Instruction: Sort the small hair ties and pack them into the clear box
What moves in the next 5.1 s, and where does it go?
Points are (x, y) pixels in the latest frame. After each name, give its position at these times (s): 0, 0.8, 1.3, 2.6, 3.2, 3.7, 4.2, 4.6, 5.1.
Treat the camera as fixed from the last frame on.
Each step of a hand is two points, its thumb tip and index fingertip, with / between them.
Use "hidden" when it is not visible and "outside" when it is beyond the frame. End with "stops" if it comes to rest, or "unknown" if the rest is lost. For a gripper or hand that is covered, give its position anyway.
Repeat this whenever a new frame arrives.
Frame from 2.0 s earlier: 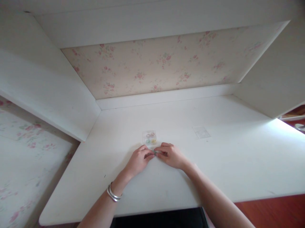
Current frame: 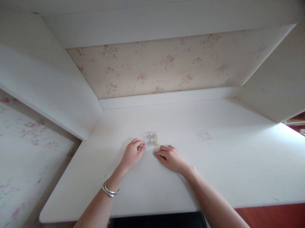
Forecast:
small grayish hair tie: hidden hidden hidden (155, 155) (155, 157) (154, 144) (147, 134) hidden hidden
left hand: (145, 144)/(147, 145) (152, 156)/(155, 157) (150, 154)/(153, 156) (144, 145)/(147, 145) (152, 160)/(153, 161) (151, 160)/(152, 163) (151, 159)/(151, 163) (151, 159)/(151, 162) (147, 136)/(148, 138)
right hand: (158, 156)/(156, 158) (152, 135)/(150, 136) (151, 131)/(150, 133) (159, 158)/(157, 161) (158, 158)/(156, 160) (156, 144)/(155, 146) (148, 132)/(148, 135) (167, 136)/(166, 139) (173, 143)/(170, 145)

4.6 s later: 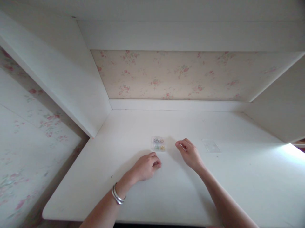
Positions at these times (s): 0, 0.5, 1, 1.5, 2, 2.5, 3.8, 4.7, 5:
clear compartment box: (158, 144) (158, 144) (158, 144) (158, 144) (158, 144) (160, 149) (162, 153) stops
clear plastic lid: (211, 146) (211, 146) (211, 146) (209, 146) (201, 143) (176, 147) (165, 152) stops
left hand: (160, 165)/(160, 167) (157, 140)/(157, 142) (154, 137)/(156, 139) (151, 146)/(151, 142) (153, 144)/(152, 136) (158, 153)/(155, 141) (166, 166)/(160, 145) (164, 163)/(161, 144) (164, 164)/(161, 144)
right hand: (178, 144)/(176, 146) (183, 151)/(180, 153) (188, 150)/(184, 150) (203, 146)/(209, 141) (208, 146)/(205, 144) (186, 145)/(183, 141) (174, 152)/(169, 151) stops

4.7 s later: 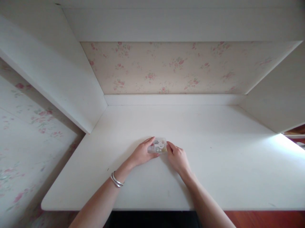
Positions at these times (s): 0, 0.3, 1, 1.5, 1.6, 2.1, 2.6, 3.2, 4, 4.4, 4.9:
clear compartment box: (158, 146) (157, 146) (158, 147) (158, 147) (158, 147) (158, 146) (159, 147) (160, 147) (216, 130) stops
clear plastic lid: (160, 144) (160, 144) (160, 145) (160, 145) (160, 146) (159, 144) (160, 145) (161, 146) (216, 128) stops
left hand: (159, 155)/(156, 137) (158, 155)/(156, 137) (159, 156)/(157, 139) (159, 156)/(158, 140) (159, 156)/(158, 140) (159, 154)/(157, 137) (159, 157)/(156, 137) (160, 159)/(158, 137) (157, 151)/(157, 139) (157, 150)/(156, 140) (149, 149)/(156, 146)
right hand: (169, 146)/(165, 143) (167, 144)/(165, 142) (167, 143)/(164, 138) (166, 143)/(163, 139) (166, 144)/(164, 138) (164, 151)/(164, 138) (164, 154)/(166, 138) (161, 152)/(164, 137) (213, 131)/(221, 125) (178, 134)/(177, 131) (146, 146)/(148, 154)

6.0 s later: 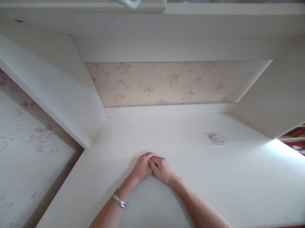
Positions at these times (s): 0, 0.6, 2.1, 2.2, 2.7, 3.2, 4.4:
right hand: (150, 160)/(151, 169) (150, 161)/(150, 169) (151, 164)/(147, 164) stops

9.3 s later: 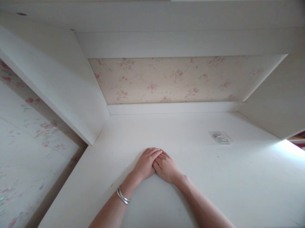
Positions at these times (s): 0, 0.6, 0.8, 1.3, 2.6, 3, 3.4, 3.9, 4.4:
clear compartment box: (220, 137) (220, 137) (220, 137) (220, 137) (220, 137) (218, 138) (157, 154) (165, 152) (142, 128)
clear plastic lid: (221, 136) (221, 136) (221, 136) (221, 136) (221, 136) (218, 136) (158, 151) (176, 148) (188, 139)
left hand: (155, 162)/(164, 152) (155, 162)/(164, 152) (155, 162)/(164, 152) (155, 162)/(164, 152) (159, 161)/(164, 157) (159, 161)/(163, 156) (161, 161)/(153, 141) (162, 160)/(156, 142) (136, 135)/(139, 123)
right hand: (153, 161)/(150, 162) (154, 161)/(150, 161) (154, 161)/(150, 162) (154, 161)/(150, 161) (201, 137)/(202, 131) (214, 138)/(216, 133) (161, 155)/(158, 146) (171, 149)/(167, 143) (179, 144)/(174, 139)

